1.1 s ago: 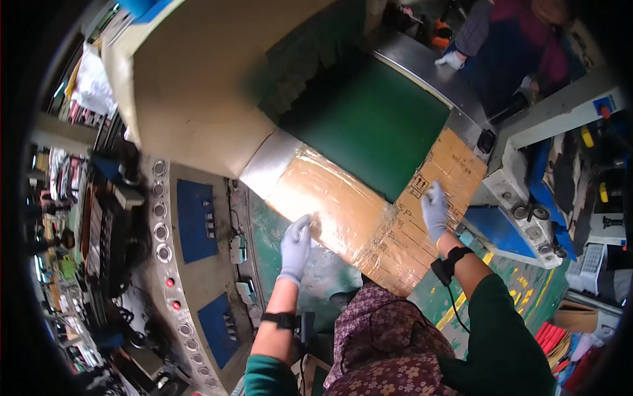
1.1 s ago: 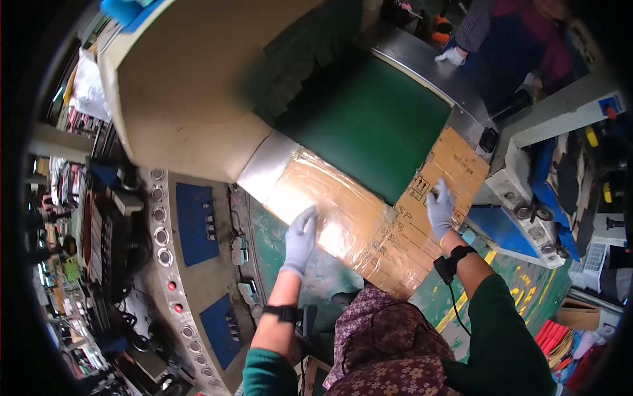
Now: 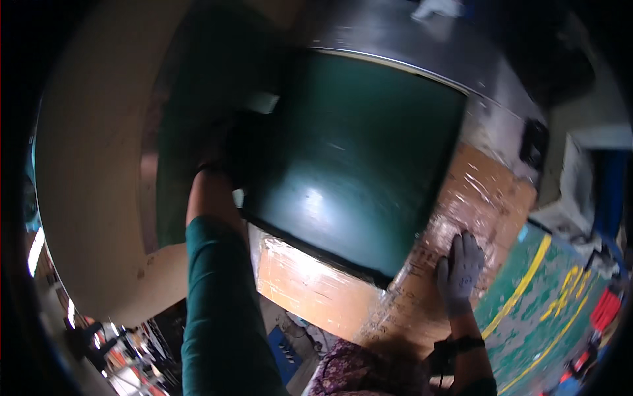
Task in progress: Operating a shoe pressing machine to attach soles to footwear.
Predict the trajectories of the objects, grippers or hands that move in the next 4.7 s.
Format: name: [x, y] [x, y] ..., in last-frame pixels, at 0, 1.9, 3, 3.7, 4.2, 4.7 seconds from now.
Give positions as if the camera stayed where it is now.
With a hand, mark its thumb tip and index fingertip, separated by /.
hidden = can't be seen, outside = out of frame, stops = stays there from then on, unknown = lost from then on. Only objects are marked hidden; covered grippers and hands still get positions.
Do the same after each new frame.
black shoe on a green last: [240, 168] [177, 332] [164, 295] [173, 297] [181, 295] [183, 299]
left hand: [227, 127]/[227, 119] [238, 382]/[234, 377] [343, 358]/[345, 357] [339, 369]/[341, 366] [332, 366]/[335, 363] [317, 372]/[319, 366]
right hand: [446, 259]/[459, 236] [180, 333]/[170, 315] [154, 296]/[154, 290] [165, 297]/[165, 293] [177, 289]/[172, 286] [179, 292]/[173, 290]

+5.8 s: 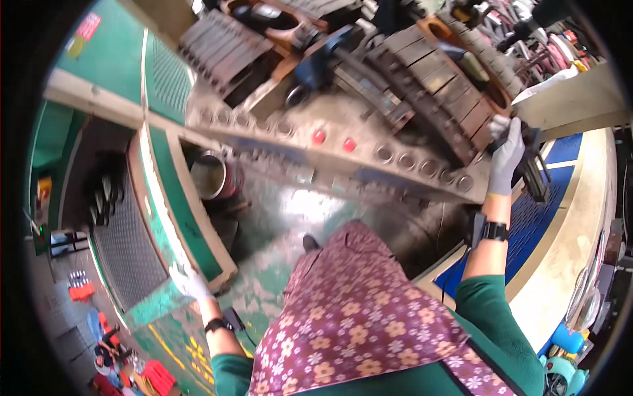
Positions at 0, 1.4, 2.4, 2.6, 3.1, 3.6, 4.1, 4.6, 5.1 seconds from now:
black shoe on a green last: [265, 16] [250, 19] [264, 19] [267, 18] [255, 14] [136, 214] [121, 258] hidden hidden
left hand: [183, 267]/[174, 265] [187, 230]/[164, 231] [191, 239]/[166, 237] [191, 240]/[166, 237] [191, 230]/[169, 229] [135, 227]/[136, 213] [110, 252]/[117, 252] [100, 243]/[97, 242] [255, 305]/[266, 300]
right hand: [512, 120]/[494, 118] [265, 27]/[276, 18] [271, 28]/[281, 16] [274, 25]/[286, 9] [277, 22]/outside [149, 230]/[145, 200] [165, 297]/[160, 279] [241, 311]/[252, 300] [307, 344]/[310, 341]

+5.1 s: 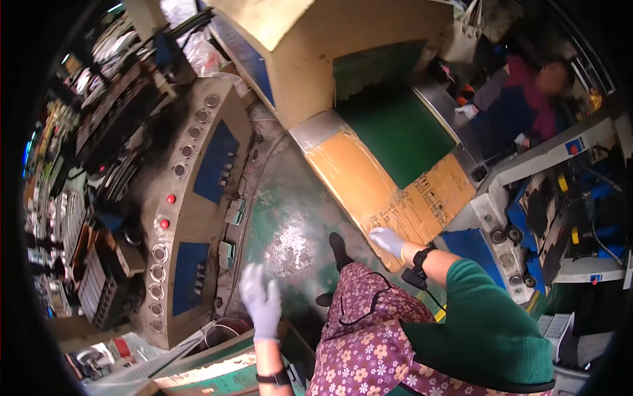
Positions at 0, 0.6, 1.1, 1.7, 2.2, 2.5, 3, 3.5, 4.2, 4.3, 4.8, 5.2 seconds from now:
black shoe on a green last: hidden hidden [368, 77] [409, 96] [362, 178] [271, 199] [75, 232] [68, 247] [73, 257] [72, 259] [80, 262] [79, 259]
left hand: [271, 288]/[261, 273] [375, 153]/[373, 153] [366, 67]/[361, 59] [381, 95]/[376, 90] [356, 206]/[349, 188] [287, 227]/[278, 202] [190, 369]/[184, 375] [221, 377]/[215, 391] [215, 380]/[210, 392] [214, 379]/[209, 391] [207, 380]/[201, 391] [206, 380]/[202, 390]
right hand: [368, 237]/[368, 236] [435, 208]/[446, 203] [434, 207]/[445, 201] [433, 205]/[443, 200] [384, 193]/[370, 175] [315, 208]/[299, 202] [99, 210]/[95, 203] [73, 240]/[73, 236] [76, 253]/[75, 249] [76, 256]/[74, 252] [92, 252]/[90, 243] [93, 249]/[91, 239]

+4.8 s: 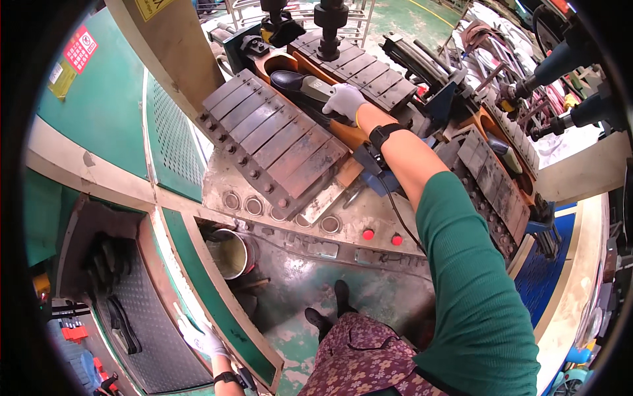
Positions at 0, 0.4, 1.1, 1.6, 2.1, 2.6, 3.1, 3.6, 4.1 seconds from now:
black shoe on a green last: [506, 154] [506, 154] [506, 154] [506, 154] [506, 154] [489, 149] [497, 150] [505, 148] [537, 223]
black shoe on a green last: [308, 90] [312, 92] [318, 76] [322, 63] [322, 63] [322, 63] [322, 63] [322, 63] hidden
left hand: [197, 315]/[179, 305] [197, 318]/[180, 308] [199, 313]/[174, 307] [199, 312]/[178, 305] [197, 312]/[186, 304] [275, 354]/[268, 349] [286, 368]/[283, 365] [284, 344]/[282, 337] [410, 365]/[420, 335]
right hand: [326, 112]/[336, 101] [330, 117]/[344, 106] [384, 321]/[379, 321] [392, 324]/[386, 326] [523, 254]/[519, 247] [494, 165]/[499, 152] [497, 166]/[501, 148] [517, 175]/[529, 154] [517, 256]/[540, 221]

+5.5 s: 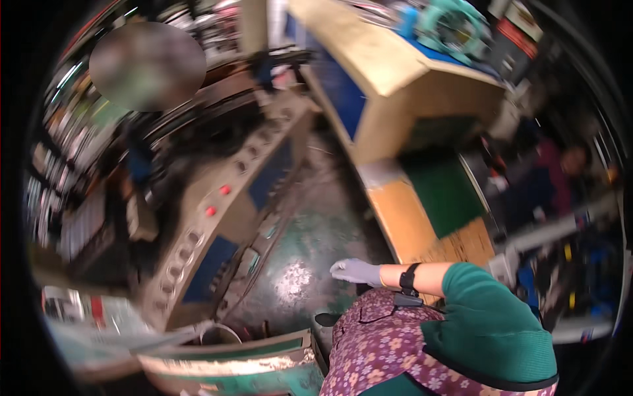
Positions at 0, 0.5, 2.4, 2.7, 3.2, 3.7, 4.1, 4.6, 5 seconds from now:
black shoe on a green last: hidden hidden [398, 201] [323, 175] [236, 104] [204, 66] [189, 83] [182, 96] [179, 99]
left hand: outside [374, 209]/[375, 198] [390, 196]/[405, 218] [312, 177]/[321, 169] [248, 128]/[250, 123] [244, 222]/[238, 223] [310, 305]/[306, 310] [277, 293]/[280, 297] [276, 291]/[278, 293]
right hand: [324, 283]/[322, 278] [425, 219]/[422, 218] [426, 192]/[398, 179] [350, 171]/[329, 148] [266, 113]/[263, 93] [217, 57]/[213, 54] [198, 69]/[194, 71] [200, 89]/[187, 86] [200, 90]/[186, 87]

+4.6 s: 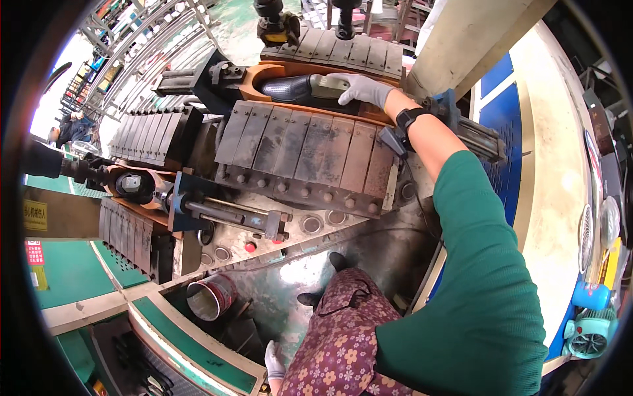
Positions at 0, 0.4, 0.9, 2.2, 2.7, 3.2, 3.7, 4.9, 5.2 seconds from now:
black shoe on a green last: [133, 184] [133, 184] [133, 184] [133, 184] [135, 184] [128, 182] [115, 205] [155, 382] hidden
black shoe on a green last: [309, 90] [303, 89] [274, 124] hidden hidden hidden hidden hidden hidden
left hand: [271, 346]/[274, 341] [273, 342]/[275, 337] [211, 382]/[207, 381] [203, 359]/[187, 364] [210, 365]/[191, 370] [210, 362]/[191, 367] [204, 363]/[189, 367] [151, 361]/[149, 354] [149, 363]/[144, 359]
right hand: [340, 103]/[324, 78] [340, 102]/[324, 76] [393, 157]/[381, 178] [146, 234]/[145, 225] [150, 187]/[152, 163] [148, 185]/[142, 161] [133, 206]/[120, 183] outside/[191, 383] outside/[241, 392]

